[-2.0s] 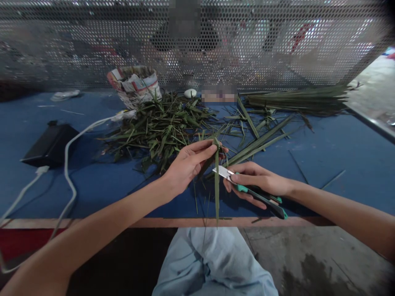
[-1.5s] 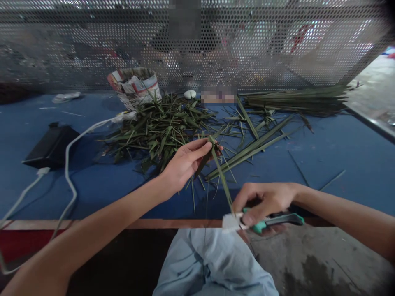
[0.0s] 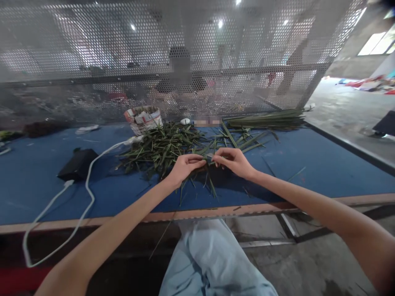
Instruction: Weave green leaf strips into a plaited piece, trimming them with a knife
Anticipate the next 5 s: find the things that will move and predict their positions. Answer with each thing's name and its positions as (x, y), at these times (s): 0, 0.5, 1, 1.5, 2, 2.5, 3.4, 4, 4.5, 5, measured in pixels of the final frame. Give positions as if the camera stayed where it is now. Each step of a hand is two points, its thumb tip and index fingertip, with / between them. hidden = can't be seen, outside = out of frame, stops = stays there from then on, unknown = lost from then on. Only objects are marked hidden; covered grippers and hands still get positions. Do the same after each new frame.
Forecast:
left hand: (208, 162)/(205, 159) (207, 158)/(204, 155) (210, 162)/(207, 159) (212, 167)/(211, 164) (212, 166)/(211, 152) (209, 162)/(210, 159) (208, 161)/(207, 158) (207, 159)/(205, 156) (211, 167)/(212, 163) (212, 168)/(211, 164)
right hand: (213, 159)/(215, 165) (211, 162)/(214, 171) (212, 161)/(218, 169) (216, 156)/(214, 157) (214, 160)/(214, 161) (215, 159)/(215, 153) (215, 160)/(215, 162) (215, 157)/(218, 165) (215, 157)/(215, 154) (215, 167)/(209, 167)

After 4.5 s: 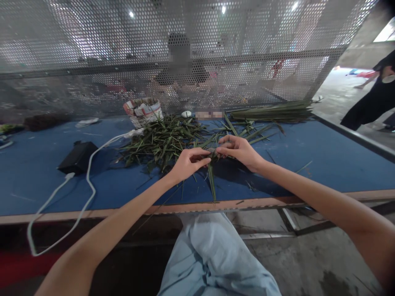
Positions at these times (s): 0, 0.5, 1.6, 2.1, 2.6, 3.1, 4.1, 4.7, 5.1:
green and black utility knife: hidden hidden (245, 161) (245, 161) (245, 161) (245, 161) (245, 161) (245, 161) (229, 162)
plaited green leaf piece: (212, 156) (209, 158) (198, 137) (203, 130) (203, 131) (203, 132) (214, 139) (213, 139) (194, 134)
left hand: (213, 160)/(213, 156) (213, 161)/(213, 157) (198, 129)/(196, 131) (204, 120)/(202, 121) (203, 123)/(202, 123) (203, 124)/(203, 125) (205, 131)/(204, 129) (213, 138)/(212, 143) (199, 129)/(194, 133)
right hand: (217, 150)/(217, 147) (216, 160)/(210, 160) (220, 141)/(219, 148) (208, 164)/(217, 176) (209, 175)/(218, 187) (214, 161)/(221, 180) (222, 142)/(224, 149) (222, 140)/(224, 150) (217, 168)/(221, 160)

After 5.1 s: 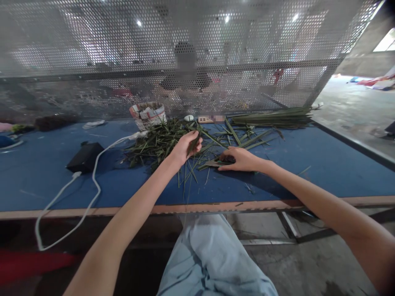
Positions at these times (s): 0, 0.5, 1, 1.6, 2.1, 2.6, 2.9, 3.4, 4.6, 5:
plaited green leaf piece: (197, 137) (201, 139) (208, 141) (208, 140) (209, 139) (210, 140) (211, 140) (212, 140) stops
left hand: (201, 132)/(197, 136) (205, 138)/(200, 141) (210, 140)/(209, 142) (214, 142)/(212, 141) (214, 141)/(214, 144) (216, 140)/(212, 150) (215, 143)/(209, 152) (216, 144)/(211, 152) stops
right hand: (218, 171)/(222, 163) (218, 156)/(224, 166) (219, 150)/(221, 162) (218, 149)/(221, 157) (219, 149)/(222, 158) (218, 150)/(224, 160) (219, 151)/(229, 162) stops

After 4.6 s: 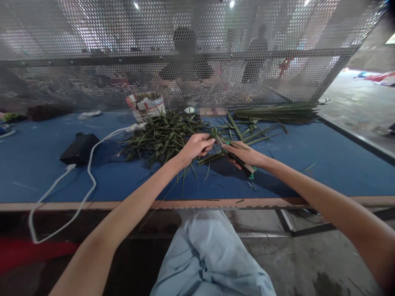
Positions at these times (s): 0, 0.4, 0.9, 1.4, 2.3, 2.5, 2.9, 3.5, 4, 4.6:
plaited green leaf piece: (214, 134) (214, 136) (214, 137) (214, 137) (213, 136) (218, 141) (220, 143) (218, 138) stops
left hand: (216, 139)/(212, 146) (215, 141)/(213, 147) (215, 143)/(209, 148) (215, 143)/(208, 148) (215, 139)/(213, 145) (220, 145)/(216, 151) (222, 147)/(221, 154) (216, 142)/(214, 148) (214, 139)/(206, 145) (214, 140)/(205, 147)
right hand: (220, 146)/(230, 156) (221, 146)/(230, 156) (221, 149)/(231, 158) (221, 149)/(230, 157) (229, 133)/(226, 134) (223, 146)/(221, 142) (228, 136)/(228, 145) (228, 138)/(233, 147) stops

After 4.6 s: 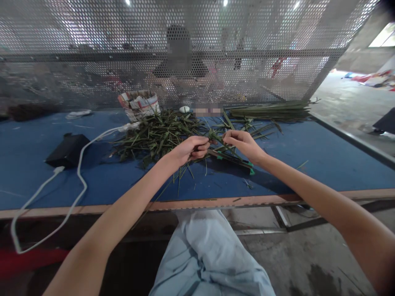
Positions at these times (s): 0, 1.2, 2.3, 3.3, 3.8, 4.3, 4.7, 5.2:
green and black utility knife: (235, 161) (235, 161) (235, 161) (235, 161) (228, 156) (233, 152) (231, 145) (231, 140)
plaited green leaf piece: (212, 136) (214, 145) (216, 145) (216, 143) (208, 142) (207, 136) (205, 133) (204, 132)
left hand: (210, 140)/(201, 147) (213, 137)/(208, 152) (219, 140)/(209, 151) (218, 143)/(215, 139) (214, 136)/(209, 136) (208, 134)/(207, 133) (206, 131)/(203, 128) (204, 128)/(204, 128)
right hand: (224, 138)/(229, 145) (219, 142)/(224, 149) (218, 142)/(224, 151) (216, 152)/(216, 147) (215, 162)/(220, 158) (219, 142)/(221, 149) (224, 135)/(219, 140) (225, 142)/(221, 130)

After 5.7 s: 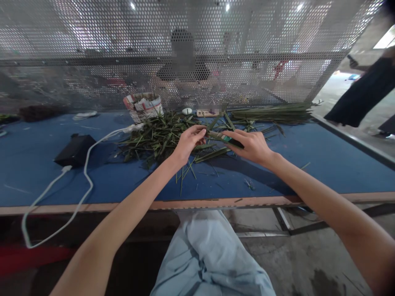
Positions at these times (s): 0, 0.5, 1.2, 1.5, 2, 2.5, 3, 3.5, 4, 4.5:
green and black utility knife: (233, 142) (231, 143) (230, 143) (229, 143) (229, 143) (230, 144) (235, 140) (236, 143) (240, 151) (240, 151)
plaited green leaf piece: (207, 133) (209, 135) (209, 135) (209, 134) (208, 135) (208, 136) (203, 133) (213, 136) (214, 140) (214, 139)
left hand: (208, 130)/(208, 130) (211, 134)/(210, 132) (210, 135)/(209, 133) (208, 134)/(208, 132) (207, 135)/(206, 132) (207, 134)/(206, 131) (202, 131)/(201, 129) (212, 135)/(213, 133) (213, 139)/(213, 138) (213, 138)/(211, 139)
right hand: (228, 144)/(223, 132) (228, 144)/(222, 135) (227, 144)/(222, 134) (227, 143)/(221, 132) (226, 144)/(221, 132) (226, 143)/(221, 132) (228, 141)/(227, 132) (227, 143)/(225, 135) (223, 148)/(217, 149) (220, 146)/(221, 155)

